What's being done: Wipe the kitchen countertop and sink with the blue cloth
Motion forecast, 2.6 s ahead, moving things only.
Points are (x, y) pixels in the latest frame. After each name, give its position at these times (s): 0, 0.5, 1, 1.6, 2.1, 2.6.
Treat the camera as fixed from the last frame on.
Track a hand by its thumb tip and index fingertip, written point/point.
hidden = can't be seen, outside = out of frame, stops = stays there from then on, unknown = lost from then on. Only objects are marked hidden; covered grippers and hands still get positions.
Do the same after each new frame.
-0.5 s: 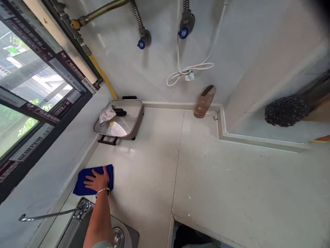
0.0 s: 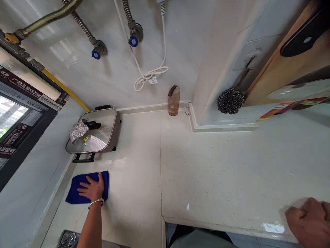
blue cloth: (88, 187) (142, 174) (216, 177) (196, 181) (168, 148) (168, 141)
left hand: (99, 174)/(86, 179) (155, 168)/(142, 160) (236, 188)/(225, 164) (207, 191)/(208, 173) (180, 147)/(171, 137) (179, 140)/(171, 131)

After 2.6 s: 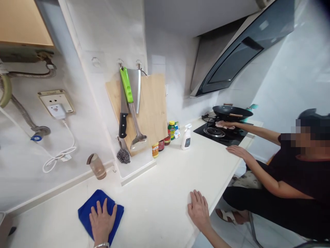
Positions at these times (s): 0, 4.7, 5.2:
blue cloth: (101, 216) (45, 221) (70, 208)
left hand: (113, 207)/(103, 200) (59, 205)/(48, 207) (83, 195)/(74, 193)

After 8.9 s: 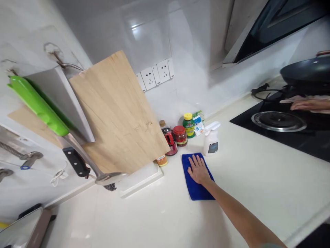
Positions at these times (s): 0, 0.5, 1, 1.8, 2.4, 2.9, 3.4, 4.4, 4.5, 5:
blue cloth: (198, 177) (189, 165) (184, 198) (242, 231) (254, 225) (177, 227) (156, 247) (156, 243) (157, 243) outside
right hand: (189, 168)/(190, 158) (183, 158)/(188, 149) (174, 190)/(173, 176) (226, 215)/(216, 198) (237, 211)/(232, 193) (167, 215)/(165, 200) (164, 235)/(156, 227) outside/(196, 245) stops

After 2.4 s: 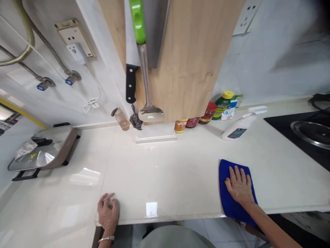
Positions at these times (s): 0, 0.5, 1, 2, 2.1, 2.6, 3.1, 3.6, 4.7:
blue cloth: (238, 192) (175, 173) (156, 177) (156, 175) (156, 175) (141, 182) (143, 181) (156, 163) (158, 177)
left hand: (112, 200)/(113, 195) (113, 203)/(116, 198) (112, 203)/(115, 198) (159, 172)/(160, 162) (159, 173)/(160, 163) (142, 178)/(145, 169) (148, 170)/(146, 159) (163, 154)/(158, 144) (155, 197)/(155, 185)
right hand: (228, 180)/(231, 168) (168, 164)/(170, 154) (165, 173)/(159, 167) (192, 192)/(187, 186) (192, 192)/(187, 186) (192, 193)/(187, 185) (193, 195)/(189, 186) (194, 194)/(189, 185) (181, 190)/(174, 179)

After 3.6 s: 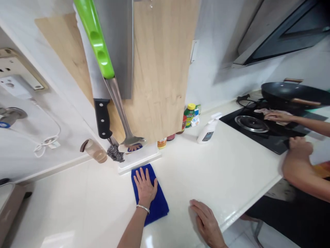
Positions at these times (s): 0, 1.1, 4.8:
blue cloth: (150, 194) (156, 212) (199, 197)
left hand: (154, 179)/(147, 169) (161, 245)/(156, 226) unknown
right hand: (199, 217)/(191, 207) (186, 220)/(175, 209) (192, 194)/(184, 180)

